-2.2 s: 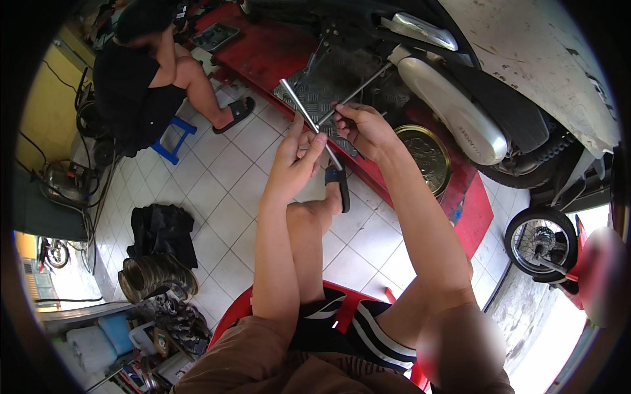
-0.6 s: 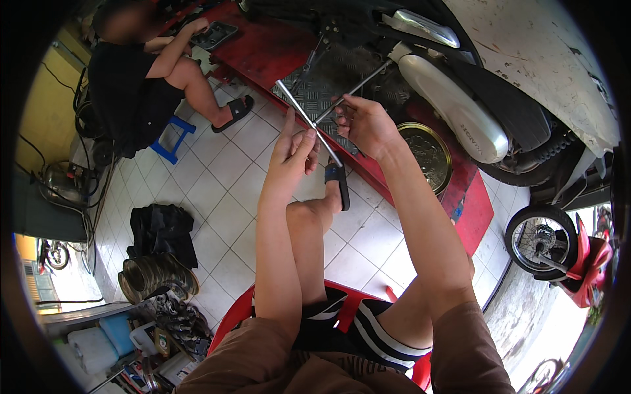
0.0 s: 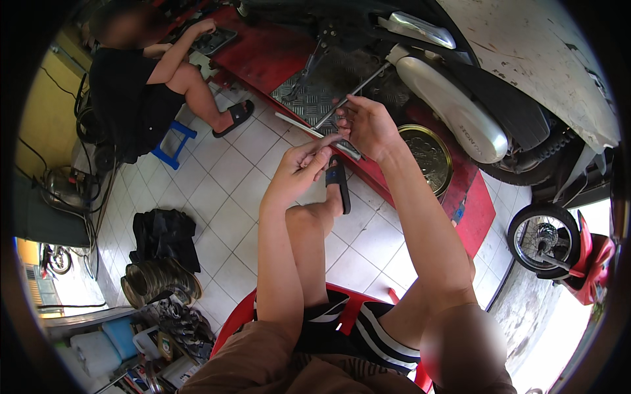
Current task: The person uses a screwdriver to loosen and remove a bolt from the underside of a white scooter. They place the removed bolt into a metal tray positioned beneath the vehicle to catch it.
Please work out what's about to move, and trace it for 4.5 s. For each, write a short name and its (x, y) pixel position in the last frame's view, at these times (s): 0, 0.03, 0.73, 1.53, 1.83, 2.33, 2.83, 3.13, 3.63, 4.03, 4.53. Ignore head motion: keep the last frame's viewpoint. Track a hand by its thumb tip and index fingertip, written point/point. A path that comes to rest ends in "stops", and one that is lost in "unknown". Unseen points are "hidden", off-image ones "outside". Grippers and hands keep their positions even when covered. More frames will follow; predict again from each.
left hand: (329, 147)/(334, 134) (332, 150)/(336, 139) (322, 137)/(324, 139) (326, 137)/(312, 122) (324, 136)/(312, 122) (315, 127)/(312, 122) (316, 127)/(315, 124) (315, 126)/(317, 125) (317, 126)/(320, 125) (325, 125)/(320, 116) (324, 123)/(326, 110)

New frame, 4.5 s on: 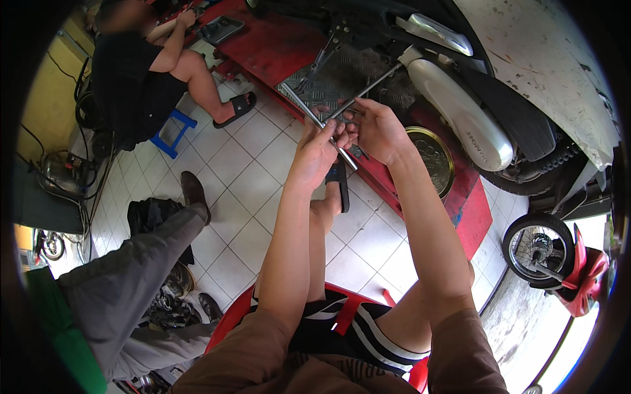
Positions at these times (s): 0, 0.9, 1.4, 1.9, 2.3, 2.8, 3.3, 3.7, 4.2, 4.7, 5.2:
silver T-handle socket wrench: (348, 104) (348, 104) (348, 103) (365, 130) (438, 167) (486, 203) (496, 208) (470, 192) (434, 175) (405, 157) (407, 156)
left hand: (332, 119)/(334, 106) (331, 118)/(334, 112) (324, 119)/(327, 124) (368, 161)/(371, 166) (377, 190)/(381, 184) (399, 191)/(396, 189) (397, 176)/(397, 172) (411, 199)/(411, 199) (417, 254)/(418, 254) (430, 251)/(440, 244) (409, 249)/(409, 250)
right hand: (358, 99)/(344, 104) (354, 100)/(342, 106) (351, 104)/(339, 109) (353, 123)/(349, 135) (433, 178)/(434, 189) (487, 203)/(488, 216) (490, 199)/(495, 226) (472, 194)/(473, 203) (422, 180)/(427, 170) (386, 160)/(401, 160) (428, 180)/(435, 184)

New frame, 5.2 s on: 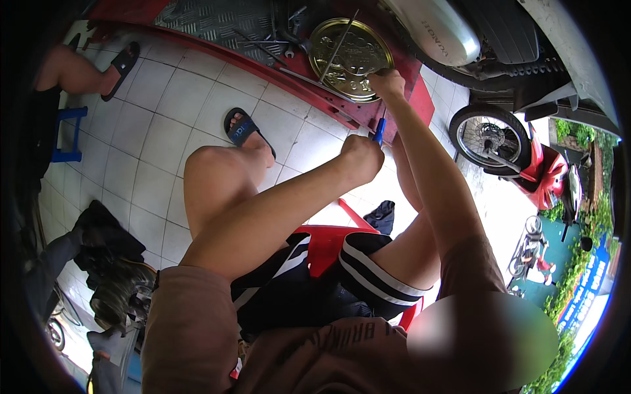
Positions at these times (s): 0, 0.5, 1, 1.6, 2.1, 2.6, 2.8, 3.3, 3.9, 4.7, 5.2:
long blue-handled screwdriver: (385, 110) (412, 119) (413, 85) (426, 79) (418, 80) (420, 79) (423, 80) (391, 99) (454, 105) (470, 100) (483, 107)
small dark screw: hidden hidden (322, 11) (333, 10) (323, 9) (323, 8) (324, 8) outside (472, 20) hidden hidden
left hand: (364, 164)/(364, 164) (384, 108)/(384, 107) (335, 21)/(333, 22) (348, 17)/(351, 22) (343, 16)/(345, 20) (348, 18)/(347, 23) (349, 19)/(347, 25) outside (476, 39)/(466, 26) (478, 30)/(469, 26) (417, 85)/(413, 122)
right hand: (367, 78)/(375, 81) (403, 127)/(408, 120) (428, 109)/(425, 101) (435, 100)/(433, 93) (431, 97)/(431, 92) (433, 99)/(432, 93) (435, 99)/(434, 93) (395, 129)/(388, 124) (444, 122)/(437, 118) (477, 109)/(459, 102) (464, 91)/(452, 72)

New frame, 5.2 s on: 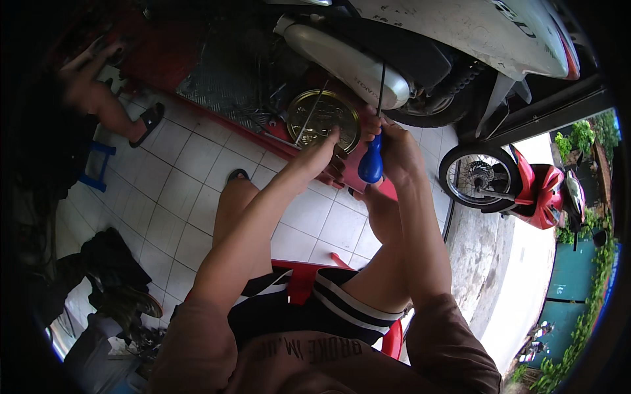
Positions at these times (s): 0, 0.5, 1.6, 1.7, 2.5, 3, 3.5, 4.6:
long blue-handled screwdriver: (378, 120) (372, 105) (362, 109) (359, 108) (349, 106) (355, 107) (356, 105) (362, 107)
left hand: (338, 124)/(348, 156) (347, 141)/(362, 154) (346, 155)/(334, 146) (341, 150)/(333, 153) (322, 138)/(332, 150) (329, 156)/(325, 143) (325, 135)/(338, 153) (343, 158)/(332, 149)
right hand: (378, 117)/(365, 106) (372, 110)/(347, 114) (347, 113)/(336, 119) (347, 114)/(335, 115) (342, 113)/(331, 110) (338, 113)/(331, 118) (344, 112)/(332, 110) (345, 109)/(340, 115)

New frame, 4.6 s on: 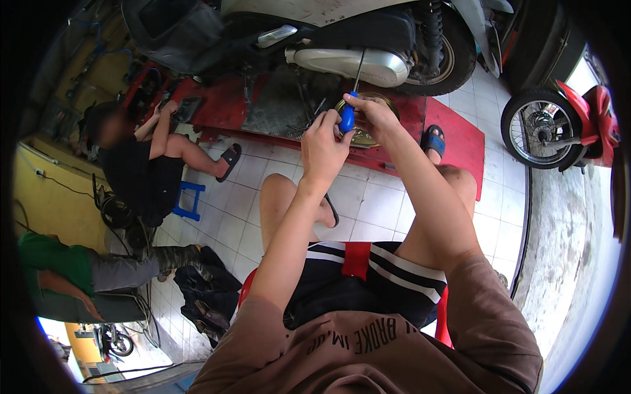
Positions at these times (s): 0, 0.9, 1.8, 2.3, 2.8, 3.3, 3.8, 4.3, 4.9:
left hand: (351, 129)/(337, 124) (352, 121)/(351, 135) (344, 116)/(353, 136) (351, 116)/(340, 130) (345, 116)/(365, 132) (361, 122)/(361, 139) (345, 116)/(362, 127) (351, 120)/(373, 138) (348, 106)/(358, 121)
right hand: (348, 95)/(349, 102) (351, 95)/(351, 102) (353, 93)/(353, 102) (353, 92)/(349, 101) (356, 92)/(348, 101) (355, 93)/(354, 103) (357, 93)/(353, 104) (357, 93)/(351, 101) (360, 86)/(358, 99)

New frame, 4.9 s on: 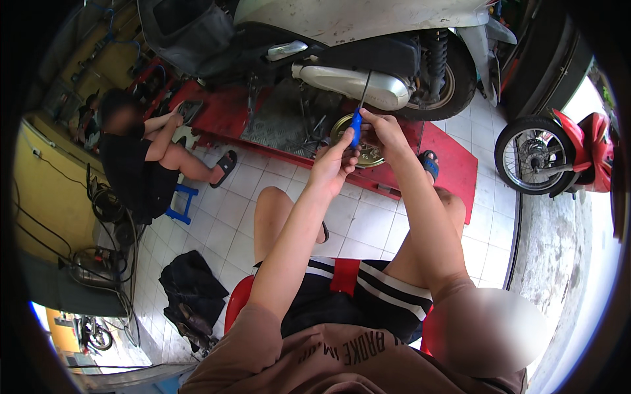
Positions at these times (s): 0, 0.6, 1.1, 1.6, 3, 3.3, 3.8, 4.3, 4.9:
long blue-handled screwdriver: (361, 106) (364, 109) (367, 111) (375, 115) (406, 144) (402, 144) (408, 142) (393, 142) (386, 137)
small metal screw: hidden hidden hidden hidden hidden hidden hidden (346, 122) (333, 112)
left hand: (349, 128)/(357, 143) (345, 134)/(371, 151) (369, 143)/(364, 152) (417, 327)/(420, 319) (357, 146)/(360, 146) (361, 150)/(362, 148) (370, 148)/(372, 142) (343, 121)/(347, 122) (329, 110)/(331, 112)
right hand: (362, 109)/(358, 121) (362, 111)/(360, 122) (366, 112)/(357, 122) (372, 119)/(372, 130) (422, 151)/(417, 144) (417, 150)/(412, 142) (419, 151)/(420, 151) (410, 146)/(403, 140) (408, 146)/(398, 134)

